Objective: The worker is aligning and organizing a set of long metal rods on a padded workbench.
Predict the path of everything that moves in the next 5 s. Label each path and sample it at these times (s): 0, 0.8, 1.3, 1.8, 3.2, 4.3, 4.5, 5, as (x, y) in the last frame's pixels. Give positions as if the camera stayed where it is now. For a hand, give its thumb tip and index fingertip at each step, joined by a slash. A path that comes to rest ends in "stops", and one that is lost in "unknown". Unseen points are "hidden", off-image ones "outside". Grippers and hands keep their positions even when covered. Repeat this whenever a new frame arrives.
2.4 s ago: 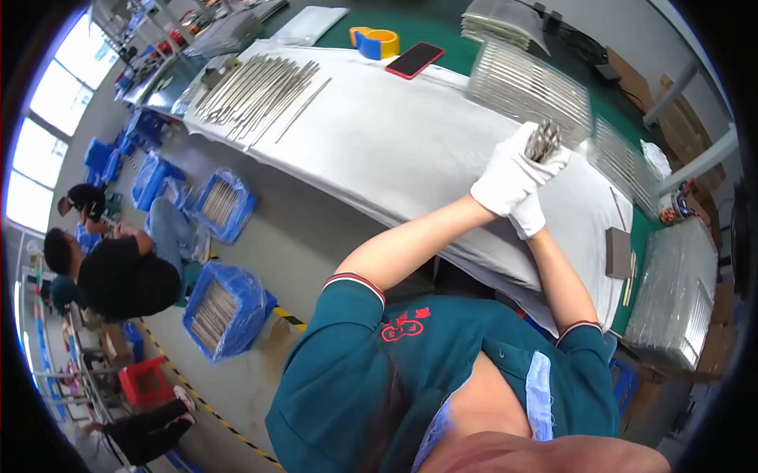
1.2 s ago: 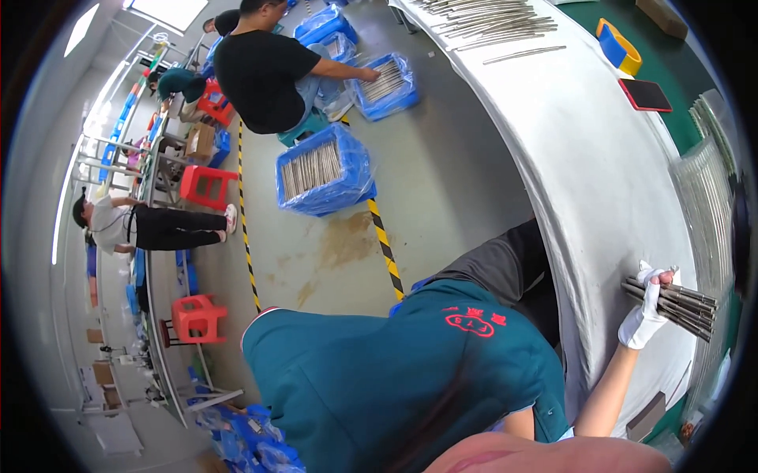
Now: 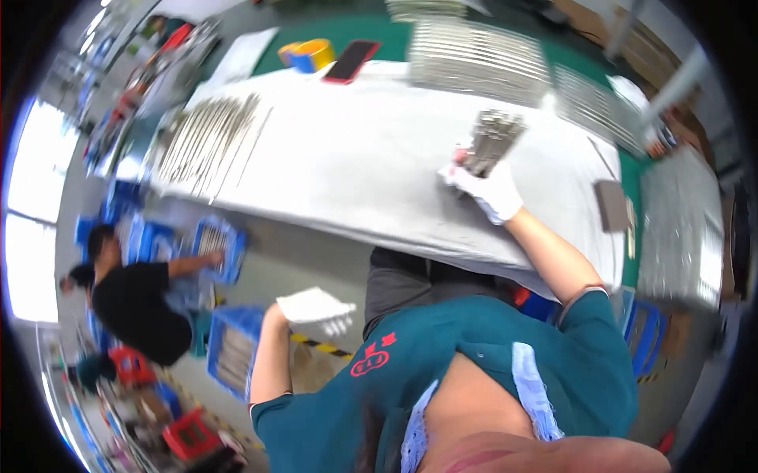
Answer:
bundle of metal rods: (489, 144) (466, 143) (487, 172) (457, 149) (507, 159) (448, 134) stops
left hand: (346, 309)/(346, 325) (499, 143)/(494, 129) (456, 188)/(473, 162) (495, 150)/(494, 140) (538, 183)/(538, 155) (429, 103)/(439, 103) stops
right hand: (451, 172)/(452, 160) (525, 167)/(494, 181) (484, 119)/(474, 125) (430, 207)/(429, 182) (474, 210)/(466, 173) (504, 54)/(509, 40) (505, 41)/(509, 29) (492, 42)/(493, 35)

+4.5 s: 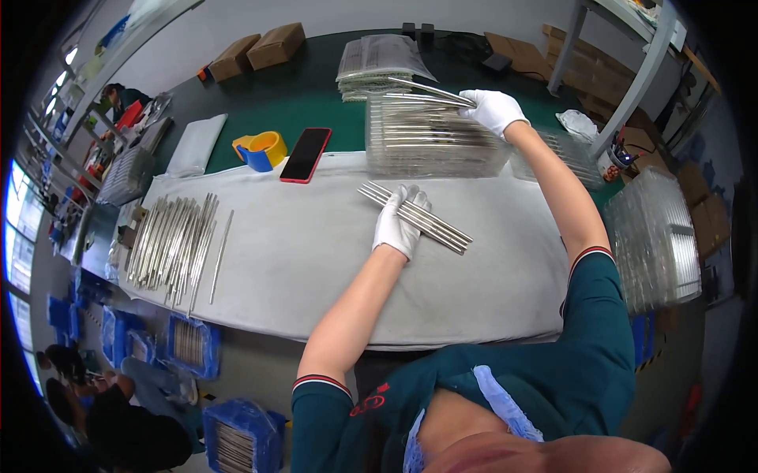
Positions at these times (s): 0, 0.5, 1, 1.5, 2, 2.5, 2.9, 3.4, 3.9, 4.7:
small bunch of metal rods: (431, 96) (420, 106) (418, 102) (415, 99) hidden hidden hidden hidden hidden hidden
clear plastic tray: (666, 227) (666, 227) (666, 227) (666, 227) (666, 227) (670, 232) (670, 229) (682, 210) (530, 126) (433, 122)
left hand: (395, 188)/(404, 187) (396, 190)/(405, 188) (397, 190)/(405, 189) (396, 189)/(407, 189) (396, 185)/(405, 183) (383, 180)/(390, 181) (380, 177)/(389, 179) (385, 177)/(393, 177) (390, 183)/(397, 183) (402, 187)/(410, 191)
right hand: (460, 111)/(461, 96) (446, 112)/(446, 103) (446, 106)/(446, 96) (443, 102)/(440, 92) (557, 176)/(557, 136) (673, 301)/(680, 290) (673, 292)/(677, 290) (704, 254)/(709, 254) (630, 100)/(619, 103) (415, 158)/(408, 118)

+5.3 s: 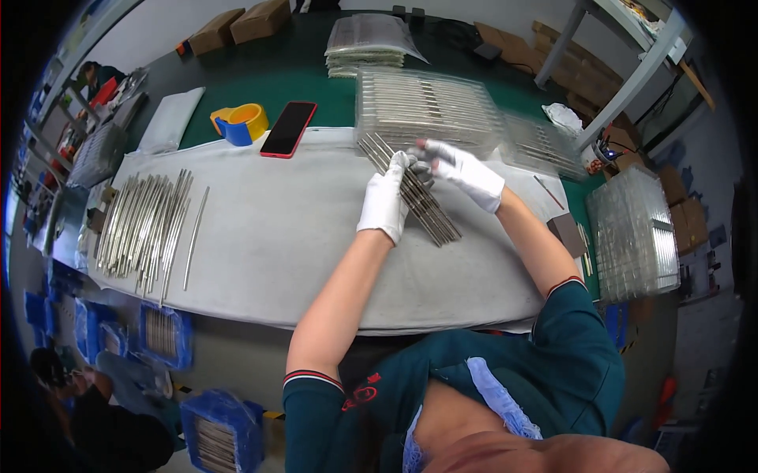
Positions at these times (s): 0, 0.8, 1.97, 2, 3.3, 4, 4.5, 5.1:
bundle of metal rods: (411, 190) (440, 96) (423, 98) (423, 98) hidden hidden hidden hidden
brown sanding block: (567, 235) (567, 235) (567, 235) (567, 235) (567, 235) (567, 235) (561, 202) (572, 203)
left hand: (398, 151)/(415, 159) (370, 139)/(399, 148) (381, 145)/(405, 156) (381, 145)/(405, 156) (365, 148)/(348, 137) (357, 144)/(338, 133) (303, 307)/(283, 283) (265, 275)/(252, 256)
right hand: (425, 166)/(415, 146) (471, 114)/(470, 99) (450, 101)/(447, 89) (450, 102)/(447, 89) (498, 94)/(488, 101) (560, 186)/(569, 166) (559, 217)/(570, 191) (466, 224)/(465, 184)

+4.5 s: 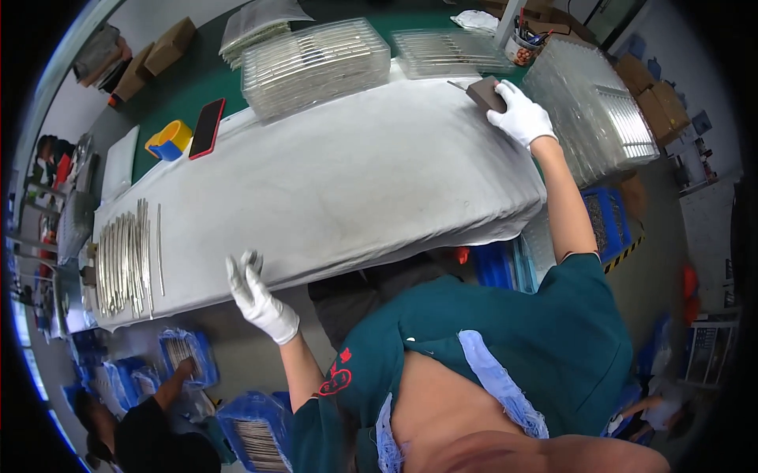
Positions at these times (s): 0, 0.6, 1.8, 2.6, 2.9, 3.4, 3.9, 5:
batch of metal rods: (139, 257) (139, 257) (173, 240) (177, 235) (184, 236) (228, 220) (303, 207) (321, 209)
left hand: (247, 272)/(228, 256) (217, 256)/(200, 243) (162, 236)/(144, 237) (155, 235)/(146, 241) (173, 235)/(159, 232) (220, 222)/(202, 211) (288, 196)/(263, 182) (301, 190)/(283, 183)
right hand: (491, 113)/(499, 86) (378, 147)/(360, 110) (392, 132)/(383, 116) (389, 135)/(381, 121) (342, 166)/(326, 148) (236, 243)/(214, 209) (297, 216)/(278, 177) (335, 204)/(306, 178)

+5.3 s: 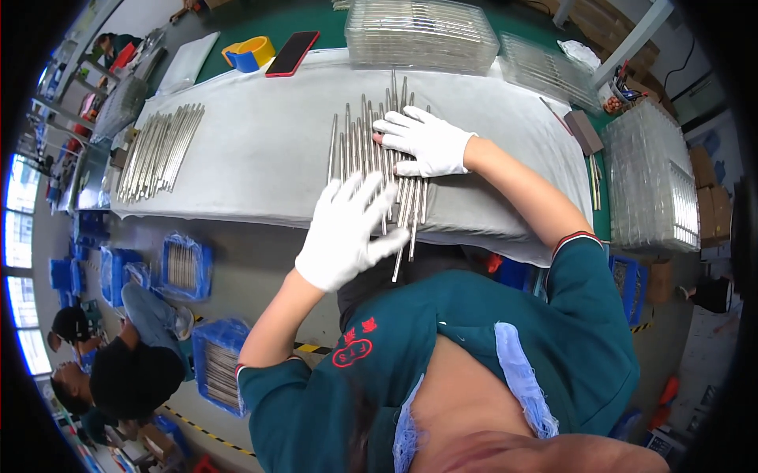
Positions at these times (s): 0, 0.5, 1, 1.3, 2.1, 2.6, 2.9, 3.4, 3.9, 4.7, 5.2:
batch of metal rods: (381, 166) (377, 164) (378, 158) (379, 153) (379, 166) (424, 171) (452, 172) (456, 175) (453, 177) (457, 185) (460, 177)
left hand: (399, 233)/(390, 188) (413, 253)/(414, 200) (441, 237)/(442, 186) (423, 253)/(427, 204) (354, 166)/(325, 146) (420, 179)/(384, 152) (442, 186)/(409, 157) (454, 248)/(451, 193) (499, 259)/(515, 215) (373, 164)/(362, 133) (199, 159)/(183, 150)
right hand: (398, 169)/(378, 132) (383, 148)/(364, 123) (386, 78)/(377, 83) (389, 62)/(371, 72) (361, 56)/(336, 71) (433, 175)/(414, 142) (471, 119)/(457, 107) (417, 66)/(387, 87) (482, 73)/(444, 87) (382, 177)/(359, 141) (439, 207)/(413, 177)

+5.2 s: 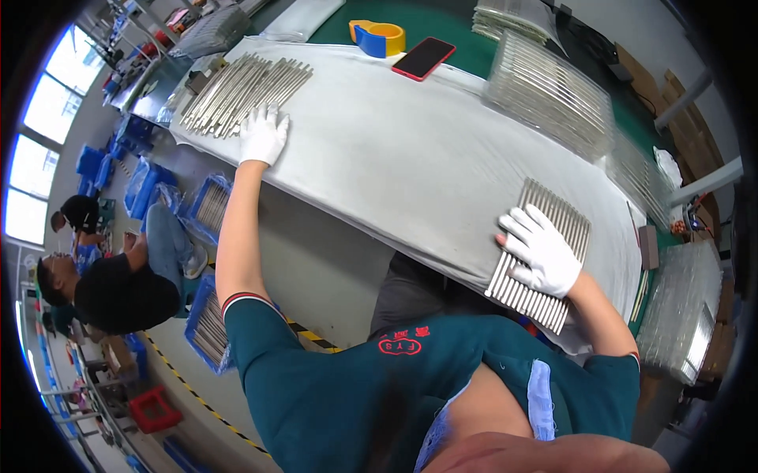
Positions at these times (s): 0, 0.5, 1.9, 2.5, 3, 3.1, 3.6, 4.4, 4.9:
batch of metal rods: (270, 95) (278, 96) (456, 210) (424, 189) (479, 220) (478, 218) (470, 216) (488, 224) (481, 226)
left hand: (286, 120)/(272, 103) (277, 81)/(254, 92) (440, 168)/(423, 143) (389, 147)/(388, 132) (440, 185)/(428, 166) (433, 190)/(421, 169) (429, 277)/(440, 214) (475, 327)/(509, 272) (459, 211)/(447, 169)
right hand: (512, 273)/(501, 236) (487, 253)/(482, 204) (472, 227)/(470, 178) (398, 206)/(390, 167) (493, 258)/(482, 219) (491, 250)/(482, 210) (454, 86)/(429, 93) (542, 116)/(507, 118) (484, 201)/(483, 159)

